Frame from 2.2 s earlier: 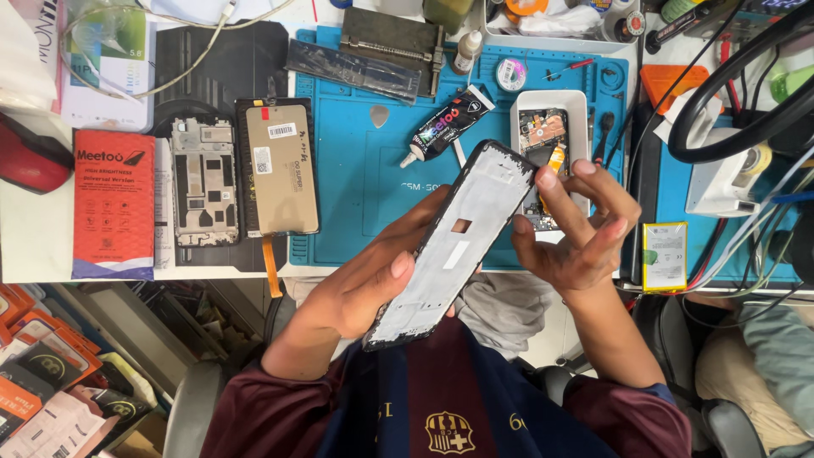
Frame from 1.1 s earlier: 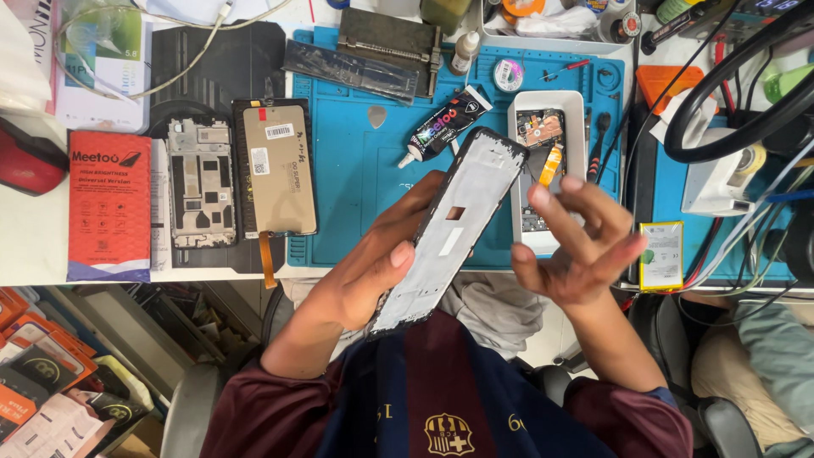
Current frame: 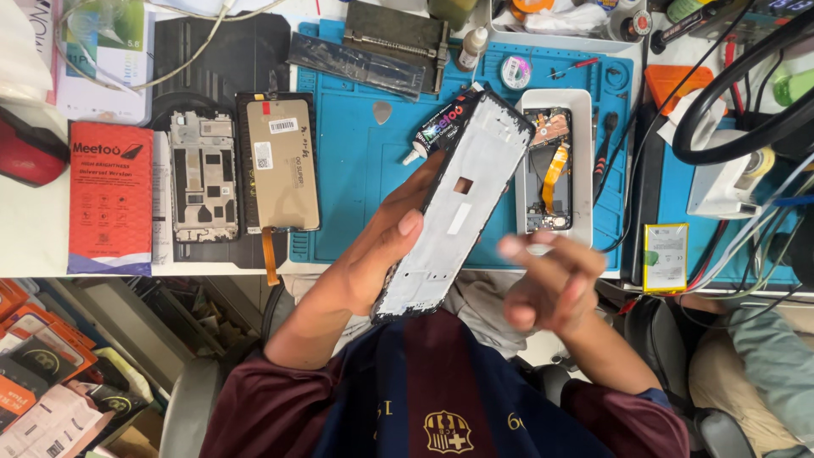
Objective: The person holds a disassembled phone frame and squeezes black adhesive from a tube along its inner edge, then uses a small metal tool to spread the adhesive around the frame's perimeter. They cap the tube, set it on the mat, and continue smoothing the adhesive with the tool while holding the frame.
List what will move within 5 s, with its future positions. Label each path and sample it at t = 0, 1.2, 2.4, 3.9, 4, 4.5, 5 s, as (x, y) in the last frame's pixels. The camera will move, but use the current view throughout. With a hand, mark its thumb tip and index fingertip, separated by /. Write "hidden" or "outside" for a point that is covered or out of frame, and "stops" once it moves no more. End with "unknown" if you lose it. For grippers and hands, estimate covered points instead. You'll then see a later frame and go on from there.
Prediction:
phone frame with silver plate and black rim: (455, 206) (464, 184) (467, 167) (479, 175) stops
left hand: (416, 215)/(471, 173) (428, 187)/(468, 134) (428, 171)/(471, 121) (449, 198)/(491, 157) (445, 198)/(491, 154) (442, 193)/(485, 157) (441, 191)/(486, 157)
right hand: (517, 317)/(585, 280) (512, 304)/(602, 243) (504, 329)/(554, 261) (505, 312)/(565, 245) (506, 324)/(560, 254) (509, 320)/(565, 257) (512, 320)/(565, 251)

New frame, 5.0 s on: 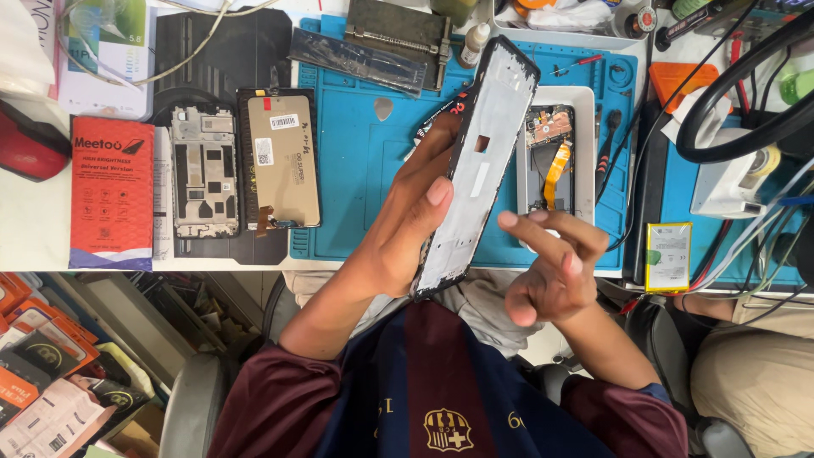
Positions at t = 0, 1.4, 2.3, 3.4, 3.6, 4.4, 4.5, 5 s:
phone frame with silver plate and black rim: (477, 168) (469, 155) (390, 155) (398, 152) (424, 149) (436, 140) (434, 139) (427, 135)
left hand: (442, 188)/(488, 153) (428, 182)/(484, 138) (329, 230)/(446, 119) (344, 223)/(437, 118) (361, 204)/(454, 148) (366, 152)/(461, 136) (365, 154)/(459, 134) (362, 145)/(456, 137)
right hand: (512, 318)/(566, 249) (511, 361)/(566, 300) (474, 363)/(528, 319) (527, 344)/(575, 289) (501, 362)/(537, 304) (521, 352)/(569, 252) (505, 347)/(547, 246) (490, 350)/(534, 258)

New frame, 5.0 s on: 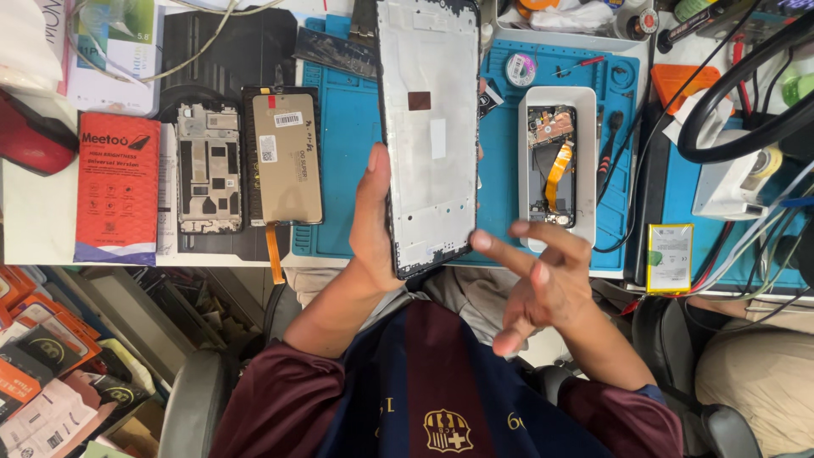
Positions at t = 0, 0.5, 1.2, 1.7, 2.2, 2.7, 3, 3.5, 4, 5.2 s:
phone frame with silver plate and black rim: (430, 134) (452, 150) (471, 187) (494, 207) (500, 216) (482, 193) (468, 173) (452, 153) (429, 195) (433, 204)
left hand: (365, 142)/(458, 136) (380, 172)/(467, 143) (396, 210)/(471, 143) (436, 241)/(507, 192) (443, 261)/(513, 202) (431, 219)/(497, 166) (402, 185)/(478, 150) (388, 141)/(477, 118) (412, 161)/(437, 161) (445, 156)/(438, 121)
right hand: (491, 349)/(535, 256) (492, 353)/(539, 273) (518, 330)/(578, 255) (543, 326)/(681, 287) (554, 320)/(708, 320) (512, 332)/(606, 326) (565, 320)/(642, 316) (598, 190)/(620, 199) (604, 238)/(610, 244) (647, 152)/(649, 152)

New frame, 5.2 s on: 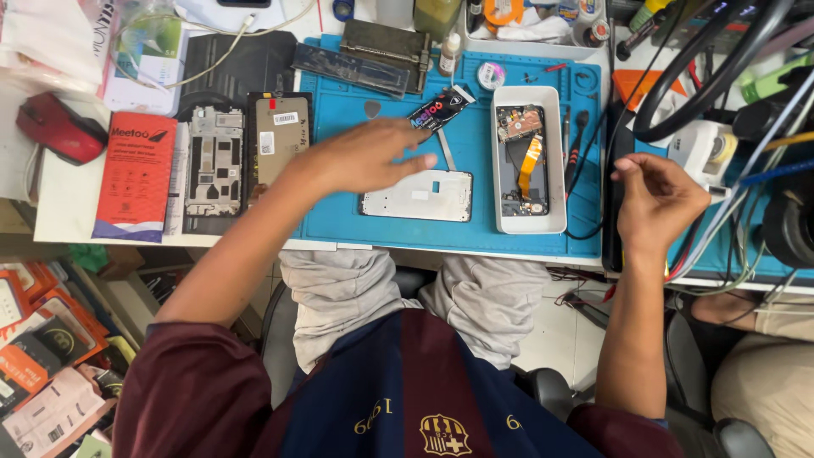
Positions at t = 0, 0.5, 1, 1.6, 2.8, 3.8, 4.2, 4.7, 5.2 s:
phone frame with silver plate and black rim: (417, 196) (417, 196) (417, 196) (409, 198) (384, 170) (402, 146) (385, 123) (397, 143) (413, 171)
slim metal craft knife: (566, 137) (566, 137) (566, 137) (566, 137) (661, 172) (507, 290) (502, 286) (501, 283) (485, 247)
right hand: (627, 159)/(629, 158) (620, 174)/(623, 180) (609, 196)/(624, 199) (580, 180)/(573, 158) (703, 168)/(720, 164) (499, 298)/(521, 283) (490, 287)/(514, 279) (489, 282)/(509, 276) (496, 304)/(509, 220)

